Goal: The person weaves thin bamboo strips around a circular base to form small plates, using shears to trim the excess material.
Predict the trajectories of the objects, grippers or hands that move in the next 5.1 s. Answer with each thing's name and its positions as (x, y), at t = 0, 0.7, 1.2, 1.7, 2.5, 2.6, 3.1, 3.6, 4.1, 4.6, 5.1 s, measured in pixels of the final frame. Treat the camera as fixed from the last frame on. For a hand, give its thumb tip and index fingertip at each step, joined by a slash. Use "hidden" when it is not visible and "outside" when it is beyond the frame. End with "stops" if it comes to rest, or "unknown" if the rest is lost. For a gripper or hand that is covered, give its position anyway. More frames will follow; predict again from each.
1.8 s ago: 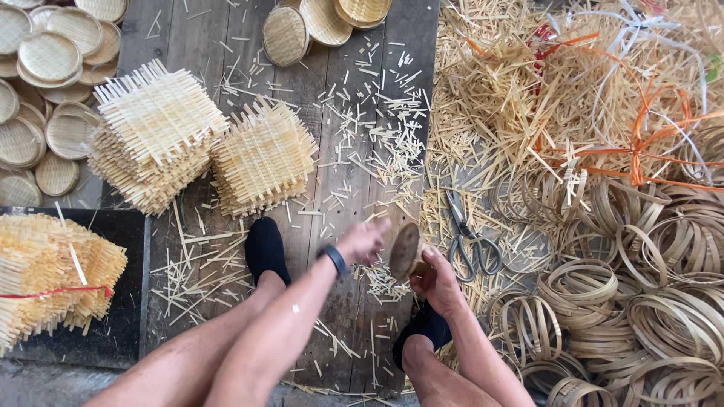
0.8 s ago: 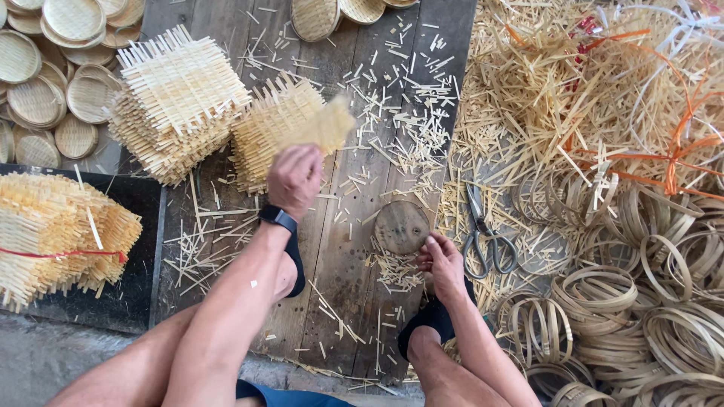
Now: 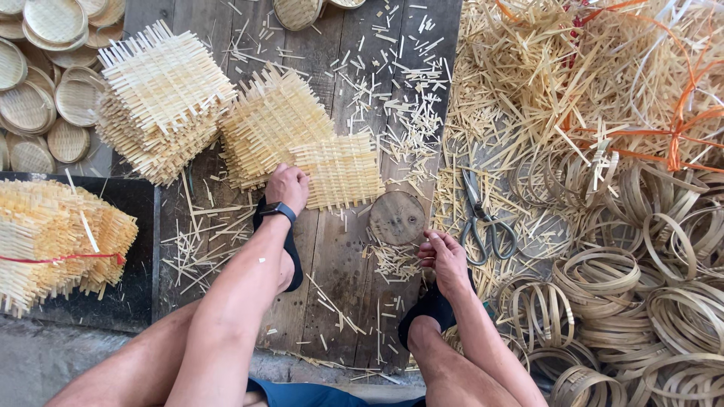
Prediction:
woven bamboo mat: (338, 171) (397, 207) (401, 214) (400, 212) (433, 198) stops
thin bamboo ring: hidden hidden hidden hidden (532, 305) (542, 324) (478, 370) (462, 328) (446, 265) (446, 247) (442, 230)
left hand: (306, 180)/(302, 183) (369, 203)/(365, 198) (375, 217)/(370, 206) (381, 215)/(366, 195) (531, 285)/(537, 261) (529, 272)/(534, 258) (458, 219)/(446, 293) (434, 220)/(430, 269) (428, 202)/(422, 223) (425, 199)/(408, 220) (422, 192)/(408, 207)
right hand: (434, 234)/(426, 234) (442, 219)/(439, 218) (431, 229)/(442, 226) (498, 233)/(507, 229) (552, 282)/(550, 263) (571, 310)/(574, 280) (461, 306)/(472, 301) (452, 271)/(459, 250) (519, 229)/(508, 253) (496, 221)/(508, 258) (482, 209)/(486, 243)

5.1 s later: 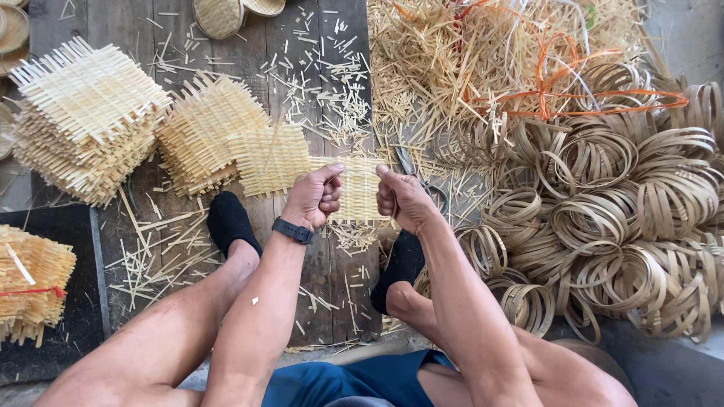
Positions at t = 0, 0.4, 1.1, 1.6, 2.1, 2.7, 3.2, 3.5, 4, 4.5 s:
metal shears: (412, 175) (412, 175) (412, 175) (412, 175) (412, 175) (412, 175) (412, 175) (412, 175) (412, 175) (420, 196)
left hand: (337, 164)/(328, 178) (327, 178)/(327, 178) (327, 187)/(324, 181) (328, 188)/(324, 182) (328, 185)/(324, 184) (356, 165)/(354, 163) (352, 166)/(350, 168) (353, 167)/(351, 166) (363, 221)/(368, 220) (364, 200)/(375, 183)
right hand: (382, 167)/(391, 192) (382, 184)/(384, 184) (379, 182)/(381, 181) (379, 187)/(382, 184) (375, 190)/(379, 187) (346, 214)/(342, 227) (369, 173)/(373, 181) (374, 169)/(376, 180) (474, 188)/(477, 191) (426, 225)/(439, 207)

